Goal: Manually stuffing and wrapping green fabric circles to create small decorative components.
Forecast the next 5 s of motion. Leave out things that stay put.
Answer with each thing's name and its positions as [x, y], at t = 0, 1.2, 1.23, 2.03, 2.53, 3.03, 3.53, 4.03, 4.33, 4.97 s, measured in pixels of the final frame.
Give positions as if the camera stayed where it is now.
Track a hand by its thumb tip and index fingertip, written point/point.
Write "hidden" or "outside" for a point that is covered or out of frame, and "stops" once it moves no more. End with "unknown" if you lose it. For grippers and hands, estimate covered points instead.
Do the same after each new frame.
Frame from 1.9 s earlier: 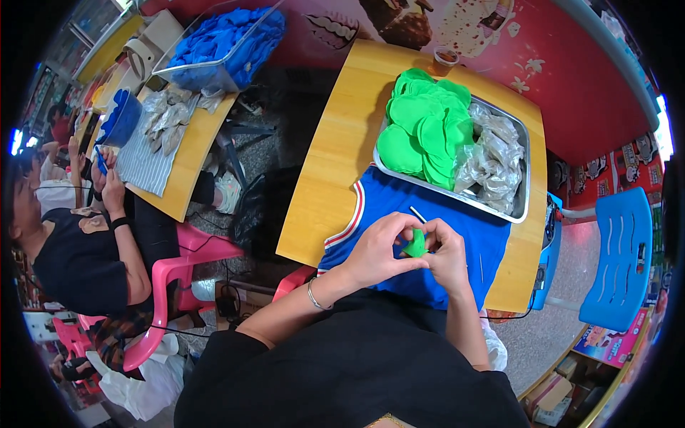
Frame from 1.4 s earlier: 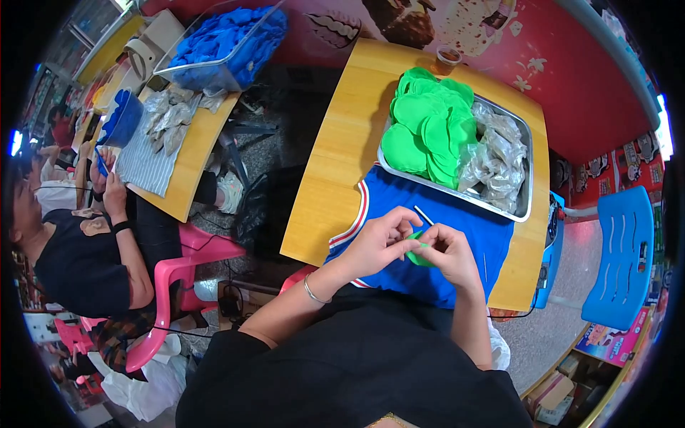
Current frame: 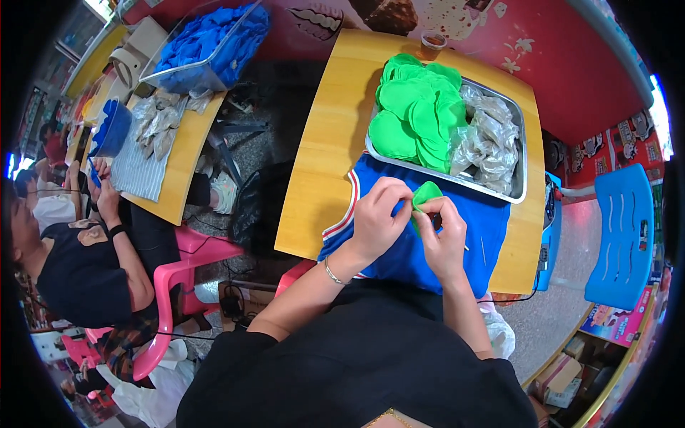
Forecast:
green fabric pouch: [425, 198] [419, 186] [419, 184] [423, 204] [418, 226] [415, 221] [416, 222] [408, 205] [405, 206] [411, 206]
left hand: [411, 195]/[409, 187] [421, 200]/[412, 197] [420, 198]/[411, 194] [427, 217]/[426, 214] [417, 223]/[412, 218] [409, 216]/[411, 211] [417, 221]/[418, 219] [403, 208]/[408, 204] [400, 205]/[403, 201] [409, 208]/[411, 205]
right hand: [420, 211]/[426, 208] [429, 196]/[433, 188] [427, 196]/[432, 189] [434, 198]/[437, 187] [433, 227]/[430, 215] [429, 219]/[429, 206] [431, 210]/[433, 202] [427, 211]/[438, 205] [415, 216]/[423, 211] [421, 215]/[427, 211]

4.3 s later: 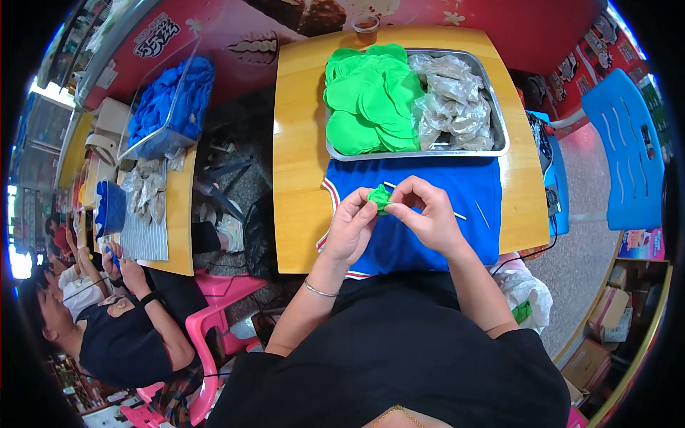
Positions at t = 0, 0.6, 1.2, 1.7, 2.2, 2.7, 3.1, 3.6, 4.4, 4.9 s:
green fabric pouch: [380, 199] [389, 196] [390, 200] [388, 206] [384, 209] [383, 215] [387, 222] [393, 233] [383, 200] [386, 191]
left hand: [374, 200]/[377, 195] [388, 199]/[390, 196] [381, 196]/[389, 196] [388, 210]/[395, 198] [378, 210]/[387, 199] [388, 218]/[391, 207] [385, 220]/[386, 215] [388, 244]/[399, 239] [386, 209]/[392, 196] [388, 203]/[379, 198]
right hand: [393, 206]/[400, 199] [400, 203]/[405, 197] [402, 196]/[402, 190] [404, 198]/[403, 190] [401, 204]/[401, 200] [391, 201]/[394, 207] [393, 205]/[390, 202] [393, 212]/[398, 207] [397, 200]/[400, 192] [398, 184]/[402, 182]

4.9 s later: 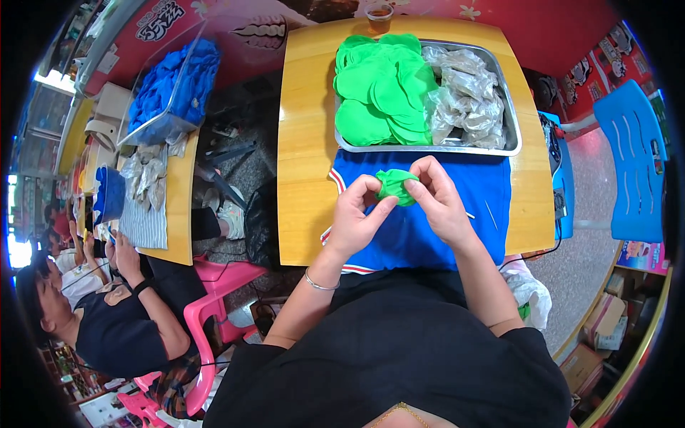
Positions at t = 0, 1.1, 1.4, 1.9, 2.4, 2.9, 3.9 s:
green fabric pouch: [397, 186] [407, 215] [399, 229] [396, 225] [394, 223] [373, 210] [369, 214]
left hand: [399, 198]/[389, 193] [397, 214]/[393, 210] [390, 221]/[385, 218] [389, 214]/[388, 214] [381, 208]/[380, 215] [360, 189]/[363, 196] [371, 203]/[358, 203]
right hand: [410, 179]/[415, 178] [403, 209]/[403, 200] [409, 206]/[420, 184] [425, 200]/[439, 192] [401, 211]/[414, 198] [413, 196]/[422, 179] [413, 200]/[422, 197]

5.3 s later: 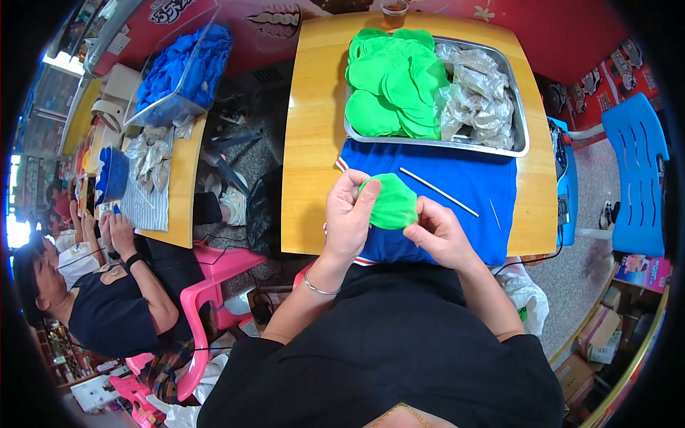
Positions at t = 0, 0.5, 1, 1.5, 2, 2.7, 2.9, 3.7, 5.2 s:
green fabric pouch: [390, 202] [388, 205] [383, 205] [373, 202] [361, 194] [380, 214] [376, 207] [370, 193] [398, 198]
thin metal rod: [439, 192] [439, 192] [439, 192] [437, 189] [426, 211] [412, 216] [410, 217] [401, 212] hidden
left hand: [374, 178]/[374, 183] [384, 184]/[388, 184] [375, 180]/[381, 185] [362, 177]/[366, 176] [346, 170]/[353, 169] [363, 195]/[390, 183] [350, 191]/[382, 175] [318, 174]/[369, 149] [384, 188]/[385, 186]
right hand: [408, 226]/[409, 220] [408, 223]/[407, 215] [405, 224]/[411, 220] [448, 198]/[450, 187] [446, 212]/[446, 205] [419, 218]/[414, 210] [417, 217]/[412, 207] [415, 210]/[405, 199] [416, 209]/[417, 211]

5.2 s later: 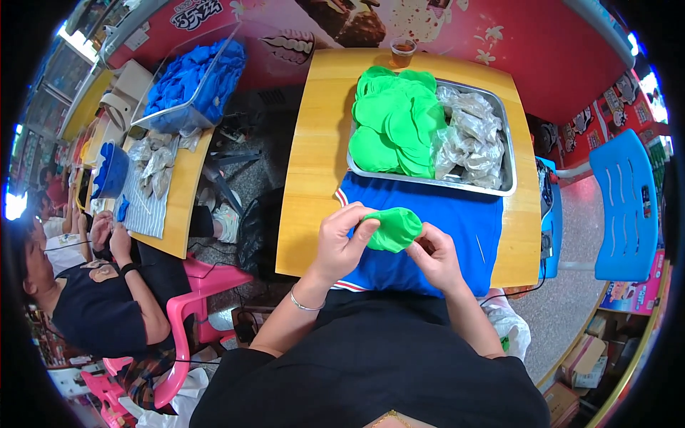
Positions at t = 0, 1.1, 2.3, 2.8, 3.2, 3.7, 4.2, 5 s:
green fabric pouch: [393, 229] [386, 244] [392, 248] [391, 252] [392, 242] [384, 234] [371, 227] [384, 235]
thin metal rod: hidden [414, 240] hidden hidden hidden [412, 233] [405, 230] [420, 212]
left hand: [382, 220]/[382, 217] [388, 234]/[389, 224] [403, 248]/[409, 240] [406, 248]/[409, 245] [405, 238]/[406, 234] [376, 220]/[389, 211] [376, 215]/[384, 203] [379, 217]/[377, 222]
right hand: [407, 240]/[409, 242] [416, 243]/[413, 239] [411, 247]/[410, 242] [415, 249]/[410, 247] [412, 242]/[408, 245] [419, 236]/[412, 236] [416, 234]/[411, 234] [410, 227]/[415, 216]

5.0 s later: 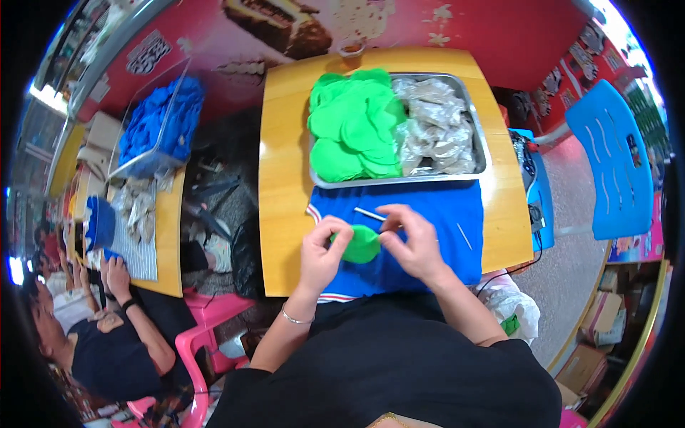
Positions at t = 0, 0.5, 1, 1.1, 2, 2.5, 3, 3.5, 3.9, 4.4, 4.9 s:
green fabric pouch: [360, 244] [358, 255] [341, 267] [343, 271] [339, 253] [359, 279] [359, 281] [348, 284] [354, 283] [350, 274] [341, 256]
thin metal rod: [383, 219] [412, 234] [412, 234] [412, 234] [412, 234] [412, 234] [412, 234] [412, 234] [412, 234] [412, 234] hidden
small clear bag of filling: hidden hidden [416, 88] [439, 83] [392, 218] [388, 236] [373, 244] [370, 247] [378, 238] [372, 233] [377, 226]
left hand: [351, 227]/[351, 232] [341, 234]/[347, 237] [332, 239]/[341, 239] [336, 241]/[345, 242] [341, 217]/[356, 222] [365, 237]/[367, 240] [366, 241]/[374, 233] [354, 245]/[360, 240] [361, 248]/[365, 240] [353, 238]/[361, 231] [327, 217]/[344, 220]
right hand: [385, 231]/[389, 219] [429, 160]/[431, 165] [443, 83]/[443, 84] [451, 72]/[446, 76] [395, 215]/[386, 214] [380, 237]/[376, 234] [394, 221]/[378, 224] [385, 235]/[372, 236] [379, 235]/[375, 231] [385, 227]/[376, 221] [379, 228]/[378, 221]

